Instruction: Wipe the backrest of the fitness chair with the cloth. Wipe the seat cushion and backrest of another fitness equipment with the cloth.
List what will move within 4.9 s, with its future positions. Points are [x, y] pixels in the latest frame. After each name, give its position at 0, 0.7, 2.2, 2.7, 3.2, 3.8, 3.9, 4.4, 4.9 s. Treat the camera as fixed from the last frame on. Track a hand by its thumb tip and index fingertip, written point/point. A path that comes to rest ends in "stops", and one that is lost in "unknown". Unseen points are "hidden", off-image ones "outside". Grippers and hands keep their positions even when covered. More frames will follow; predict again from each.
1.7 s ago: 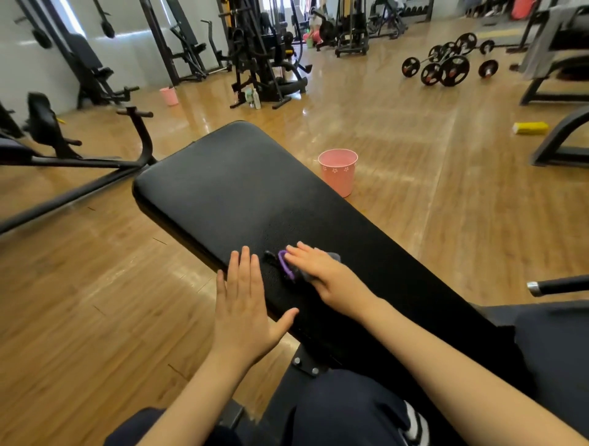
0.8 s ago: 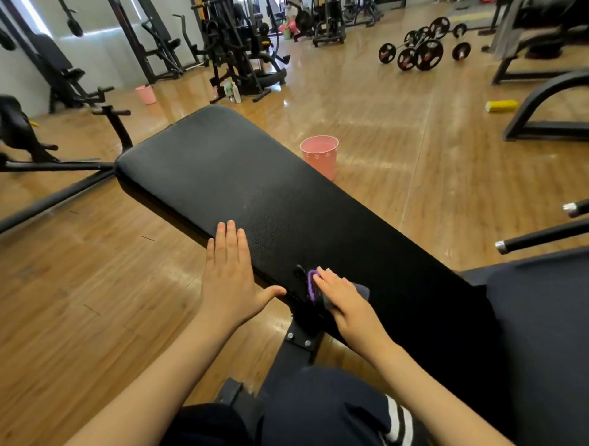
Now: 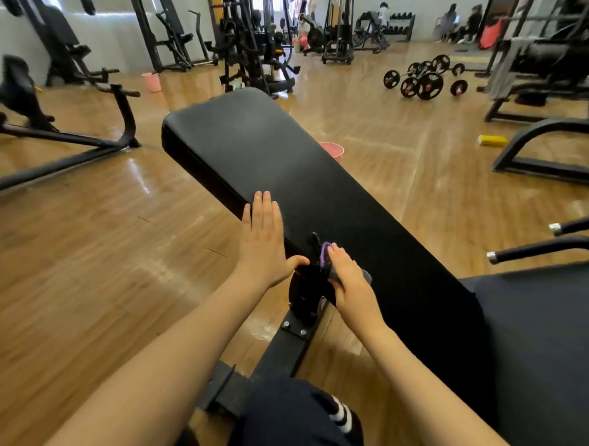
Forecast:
dark gray cloth with purple trim: [329, 264] [257, 187] outside outside outside outside outside outside outside
left hand: [311, 252]/[271, 194] [245, 241]/[237, 210] outside outside outside outside outside outside outside
right hand: [333, 278]/[328, 246] [260, 200]/[260, 175] outside outside outside outside outside outside outside

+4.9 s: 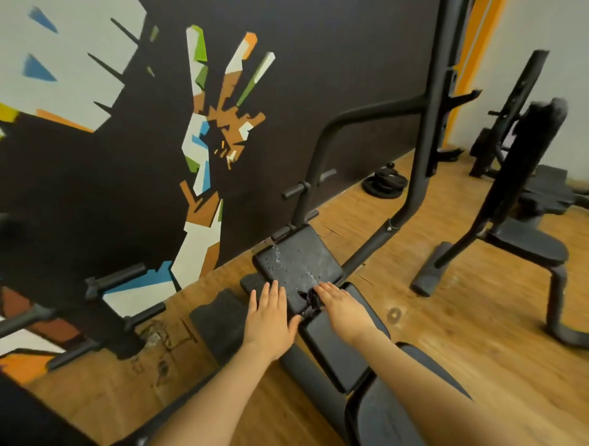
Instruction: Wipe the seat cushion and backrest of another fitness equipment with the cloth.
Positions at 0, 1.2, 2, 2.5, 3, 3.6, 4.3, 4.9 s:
dark gray cloth with purple trim: [314, 299] [301, 230] [259, 255] [287, 239] [294, 234] [277, 247] [282, 254] [271, 267]
left hand: [298, 310]/[281, 279] [266, 259]/[254, 243] [265, 264]/[248, 245] [266, 264]/[255, 245] [268, 268]/[256, 246] [271, 273]/[254, 246] stops
right hand: [329, 302]/[314, 276] [304, 230]/[295, 228] [262, 258]/[255, 255] [288, 240]/[282, 238] [294, 238]/[288, 231] [287, 254]/[275, 246] [286, 257]/[282, 240] [273, 268]/[266, 257]

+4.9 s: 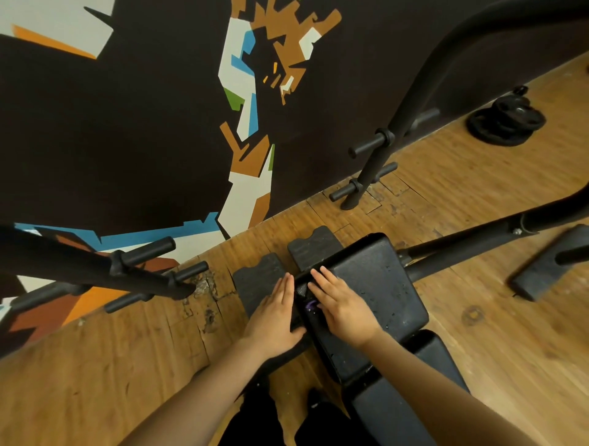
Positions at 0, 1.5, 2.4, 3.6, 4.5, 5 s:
dark gray cloth with purple trim: [314, 303] [313, 313] [318, 321] [398, 295] [379, 315] [388, 327]
left hand: [308, 322]/[290, 269] [306, 335]/[292, 270] [304, 337]/[293, 270] stops
right hand: [317, 306]/[309, 285] [311, 321]/[307, 303] [315, 326]/[309, 313] [400, 300]/[400, 282] [380, 320]/[379, 306] [388, 324]/[383, 311]

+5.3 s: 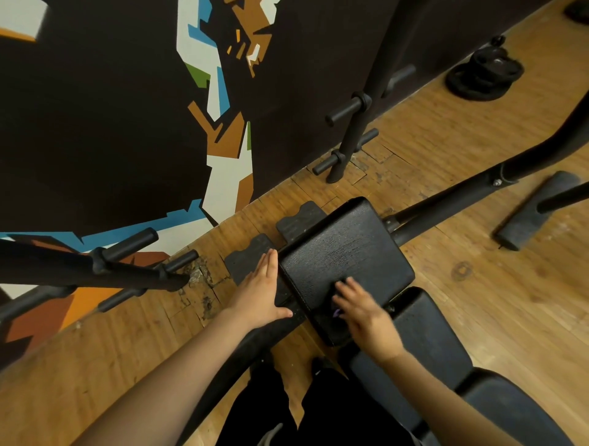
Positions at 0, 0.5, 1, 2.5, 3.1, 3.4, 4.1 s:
dark gray cloth with purple trim: [339, 308] [410, 289] [315, 277] [332, 300] [355, 300] [348, 283] [373, 291]
left hand: [296, 309]/[274, 243] [298, 308]/[274, 243] [299, 306]/[273, 242] [301, 294]/[273, 237] [305, 292]/[280, 237] [307, 294]/[279, 235] [324, 264]/[303, 218]
right hand: [340, 305]/[334, 294] [412, 289]/[405, 272] [314, 283]/[307, 270] [334, 305]/[321, 296] [358, 302]/[350, 286] [351, 280]/[344, 273] [378, 300]/[372, 278]

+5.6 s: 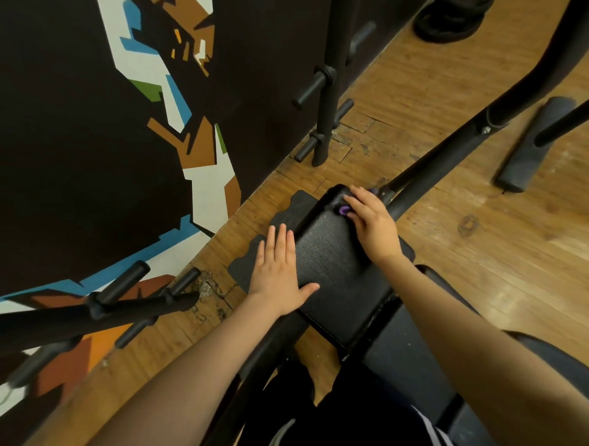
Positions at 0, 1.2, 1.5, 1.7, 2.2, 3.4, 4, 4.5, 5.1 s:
dark gray cloth with purple trim: [345, 208] [381, 214] [354, 197] [406, 244] [343, 187] [363, 325] [385, 296] [361, 341] [267, 278]
left hand: [319, 280]/[286, 226] [319, 279]/[285, 227] [319, 280]/[286, 226] [320, 279]/[286, 226] [318, 281]/[286, 227] [315, 287]/[292, 229] [313, 287]/[293, 229] [310, 286]/[292, 231] [254, 307]/[236, 252]
right hand: [351, 215]/[349, 200] [375, 219]/[371, 205] [351, 203]/[348, 187] [399, 254]/[396, 242] [339, 191]/[337, 179] [356, 328]/[373, 312] [375, 299]/[393, 288] [353, 344]/[362, 329] [268, 299]/[270, 267]

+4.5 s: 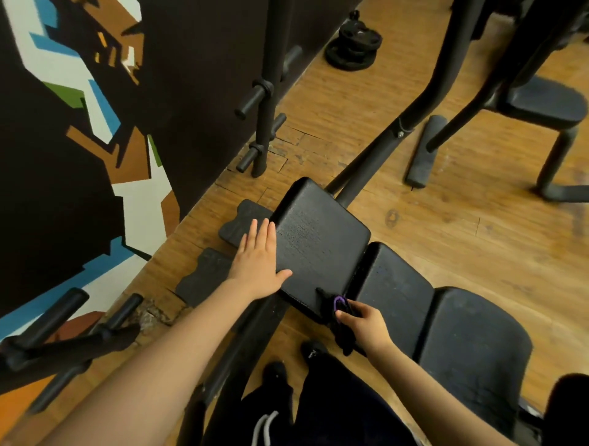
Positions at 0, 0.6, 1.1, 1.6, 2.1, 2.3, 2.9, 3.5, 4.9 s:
dark gray cloth with purple trim: [341, 311] [250, 268] [312, 305] [280, 290] [265, 256] [278, 274] [278, 301] [319, 317] [327, 244]
left hand: [293, 268]/[270, 219] [241, 298]/[216, 246] [254, 307]/[242, 252] [252, 306]/[242, 251] [252, 307]/[243, 251] [253, 306]/[242, 251] [251, 305]/[242, 251] [266, 299]/[239, 252] [298, 259]/[284, 230]
right hand: [336, 314]/[340, 301] [253, 288]/[251, 256] [323, 325]/[307, 293] [284, 310]/[275, 275] [266, 258]/[271, 222] [277, 284]/[275, 249] [270, 319]/[275, 279] [326, 332]/[313, 298] [331, 248]/[328, 227]

